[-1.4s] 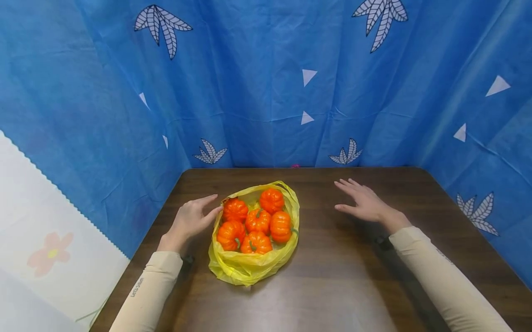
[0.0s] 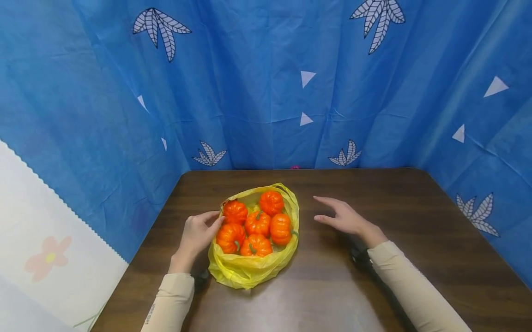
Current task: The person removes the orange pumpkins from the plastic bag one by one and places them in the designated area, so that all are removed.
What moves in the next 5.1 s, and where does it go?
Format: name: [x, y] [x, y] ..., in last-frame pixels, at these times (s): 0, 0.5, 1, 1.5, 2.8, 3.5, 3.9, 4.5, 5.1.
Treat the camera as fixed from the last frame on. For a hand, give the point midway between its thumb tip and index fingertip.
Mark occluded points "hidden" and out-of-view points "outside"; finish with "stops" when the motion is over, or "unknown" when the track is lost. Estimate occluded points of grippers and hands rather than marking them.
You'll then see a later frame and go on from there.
right hand: [315, 209] [307, 214] [300, 216] [297, 214] [286, 225] [284, 227] [284, 226] [285, 224] [289, 220]

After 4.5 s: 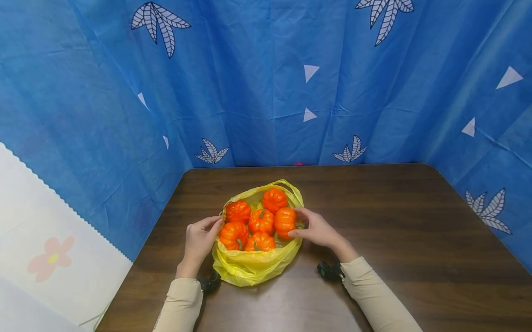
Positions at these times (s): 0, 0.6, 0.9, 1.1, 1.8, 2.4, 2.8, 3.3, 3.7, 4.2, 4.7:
small orange pumpkin: [285, 222] [289, 218] [291, 217] [291, 217] [298, 208] [304, 205] [308, 205] [316, 202] [321, 201] [327, 202] [331, 205]
right hand: [289, 222] [292, 219] [294, 216] [295, 215] [302, 208] [309, 204] [312, 203] [321, 199] [325, 199] [331, 200] [335, 201]

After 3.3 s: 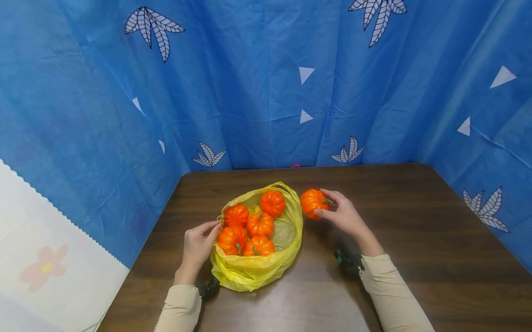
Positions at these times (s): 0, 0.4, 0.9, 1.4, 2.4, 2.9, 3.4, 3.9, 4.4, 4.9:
small orange pumpkin: [313, 204] [318, 203] [325, 204] [329, 206] stops
right hand: [318, 201] [323, 200] [329, 201] [333, 203] [332, 204] [331, 204] [332, 203] [331, 196] [311, 198] [288, 214]

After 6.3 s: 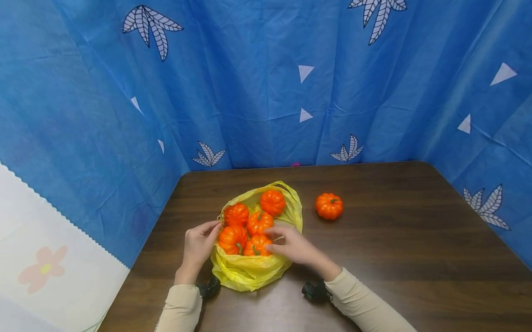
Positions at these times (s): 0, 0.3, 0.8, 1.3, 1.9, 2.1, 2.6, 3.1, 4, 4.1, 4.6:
small orange pumpkin: [258, 247] [258, 247] [259, 248] [257, 249] [257, 248] [258, 248] [260, 244] [267, 234] [286, 212] [287, 212] [299, 203]
right hand: [263, 243] [262, 246] [261, 248] [259, 249] [259, 249] [260, 248] [264, 241] [272, 229] [294, 207] [295, 206] [307, 197]

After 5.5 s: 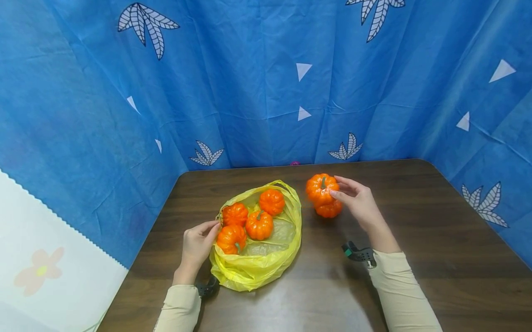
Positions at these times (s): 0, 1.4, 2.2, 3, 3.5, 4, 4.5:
small orange pumpkin: [322, 189] [355, 189] [356, 198] [355, 202] stops
right hand: [334, 183] [368, 183] [368, 193] [368, 197] [368, 197] [371, 195] [365, 185]

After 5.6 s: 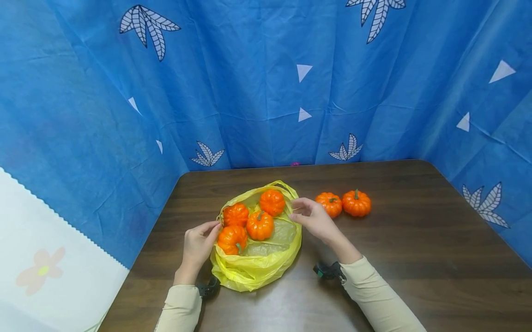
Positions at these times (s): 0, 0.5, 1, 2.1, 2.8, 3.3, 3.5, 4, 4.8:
small orange pumpkin: [260, 226] [260, 226] [260, 226] [260, 227] [260, 227] [260, 227] [261, 227] [264, 226] [269, 220]
right hand: [290, 210] [273, 221] [271, 227] [269, 230] [267, 231] [267, 230] [268, 230] [270, 229] [278, 221]

